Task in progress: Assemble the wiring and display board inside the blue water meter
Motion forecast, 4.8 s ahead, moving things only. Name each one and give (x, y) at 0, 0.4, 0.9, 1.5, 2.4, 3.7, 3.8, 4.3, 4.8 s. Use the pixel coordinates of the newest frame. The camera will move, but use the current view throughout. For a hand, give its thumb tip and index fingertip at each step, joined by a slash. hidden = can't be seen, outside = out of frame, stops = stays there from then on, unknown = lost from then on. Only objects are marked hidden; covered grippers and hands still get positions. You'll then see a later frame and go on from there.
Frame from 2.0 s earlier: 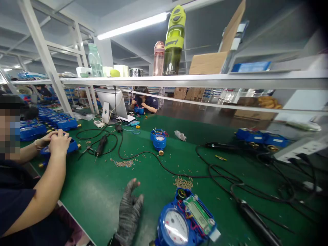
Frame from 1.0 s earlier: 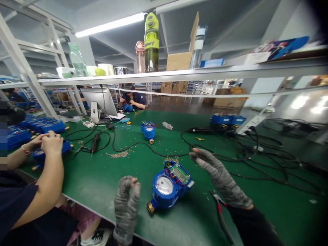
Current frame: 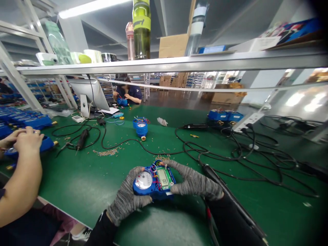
blue water meter: (151, 182) (152, 185) (152, 190) (150, 188) stops
wired display board in blue frame: (164, 177) (165, 174) (161, 169) (149, 151) (152, 154) (150, 154) (150, 153) (155, 157) (165, 162)
left hand: (149, 199)/(141, 171) (149, 202)/(141, 172) (137, 170)/(140, 157) (148, 153)/(154, 149) (149, 155)/(155, 150) (146, 153)/(151, 152) (146, 152)/(151, 152) (150, 153)/(155, 153) (160, 155)/(159, 154)
right hand: (172, 191)/(163, 163) (169, 188)/(165, 161) (163, 186)/(162, 153) (166, 165)/(167, 156) (162, 159)/(163, 162) (165, 160)/(167, 164) (164, 159)/(166, 164) (169, 166)/(167, 146) (169, 163)/(167, 152)

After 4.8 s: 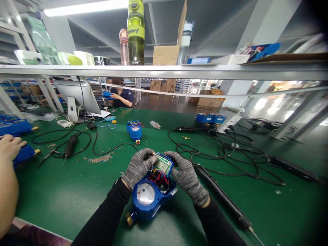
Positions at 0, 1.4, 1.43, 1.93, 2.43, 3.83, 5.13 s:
wired display board in blue frame: (162, 165) (167, 164) (167, 164) (171, 165) (168, 167) (169, 177) (163, 170)
left hand: (159, 158)/(157, 157) (161, 176)/(158, 177) (159, 176)/(157, 176) (150, 174)/(148, 175) (148, 161)/(146, 160) (161, 193)/(169, 165) (165, 179)/(161, 161)
right hand: (167, 165)/(164, 154) (166, 166)/(168, 157) (167, 166)/(168, 158) (167, 167)/(171, 159) (169, 166)/(168, 159) (159, 175)/(157, 166) (171, 183)/(170, 187)

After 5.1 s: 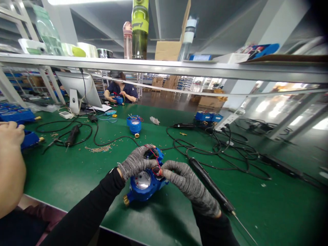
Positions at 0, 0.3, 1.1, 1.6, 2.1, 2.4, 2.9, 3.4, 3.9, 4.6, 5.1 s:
wired display board in blue frame: (158, 156) (162, 160) (164, 160) (163, 159) (160, 158) (160, 157) (156, 159) (152, 164) (154, 165) (157, 162) (158, 164)
left hand: (160, 164)/(158, 150) (160, 171)/(161, 152) (148, 172)/(148, 170) (141, 153)/(140, 149) (154, 158)/(157, 146) (152, 149)/(151, 148) (161, 151)/(159, 144) unknown
right hand: (165, 167)/(164, 170) (164, 170)/(163, 147) (159, 162)/(164, 150) (159, 164)/(164, 150) (158, 165)/(162, 148) (158, 164)/(163, 147) (157, 164)/(158, 149) (161, 160)/(161, 144) (164, 153)/(165, 148) (170, 149)/(168, 140) (167, 153)/(165, 144)

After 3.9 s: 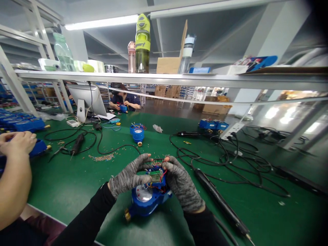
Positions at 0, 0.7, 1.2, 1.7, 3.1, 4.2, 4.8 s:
wired display board in blue frame: (156, 178) (159, 174) (160, 176) (158, 178) (155, 169) (142, 163) (140, 164)
left hand: (150, 178)/(151, 156) (154, 182)/(156, 161) (158, 188)/(157, 163) (158, 190)/(154, 164) (152, 179)/(151, 159) (132, 161)/(132, 162) (123, 156)/(121, 154)
right hand: (166, 164)/(167, 159) (172, 160)/(170, 150) (169, 164)/(167, 155) (167, 167)/(163, 161) (161, 171)/(157, 165) (142, 168)/(145, 161) (142, 167)/(146, 161)

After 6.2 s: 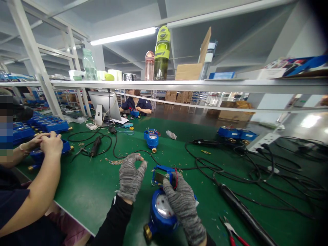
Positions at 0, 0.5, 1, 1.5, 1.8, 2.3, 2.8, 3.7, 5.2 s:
blue water meter: (164, 209) (166, 208) (177, 210) (176, 213) (176, 220) stops
wired display board in blue frame: (164, 177) (167, 176) (179, 176) (178, 174) (178, 175) (171, 170) (171, 173) (169, 169) (173, 178)
red-handled cutting pliers: (232, 232) (232, 232) (232, 232) (232, 232) (232, 232) (232, 232) (232, 232) (232, 232) (188, 177)
right hand: (166, 179)/(167, 176) (172, 175)/(171, 172) (187, 177)/(179, 171) (192, 181)/(185, 173) (197, 181)/(190, 179) (191, 188)/(188, 180) (190, 191)/(187, 188) (192, 202)/(189, 191) (193, 173)/(188, 165)

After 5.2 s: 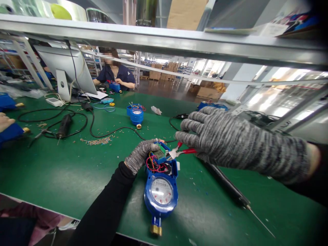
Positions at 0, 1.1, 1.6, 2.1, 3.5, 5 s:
red-handled cutting pliers: (180, 150) (172, 151) (169, 152) (167, 152) (164, 154) (175, 155)
right hand: (185, 145)/(179, 137) (171, 145)/(172, 142) (168, 141)/(169, 141) (169, 138)/(168, 143) (165, 144)/(168, 145) (182, 147)/(177, 147)

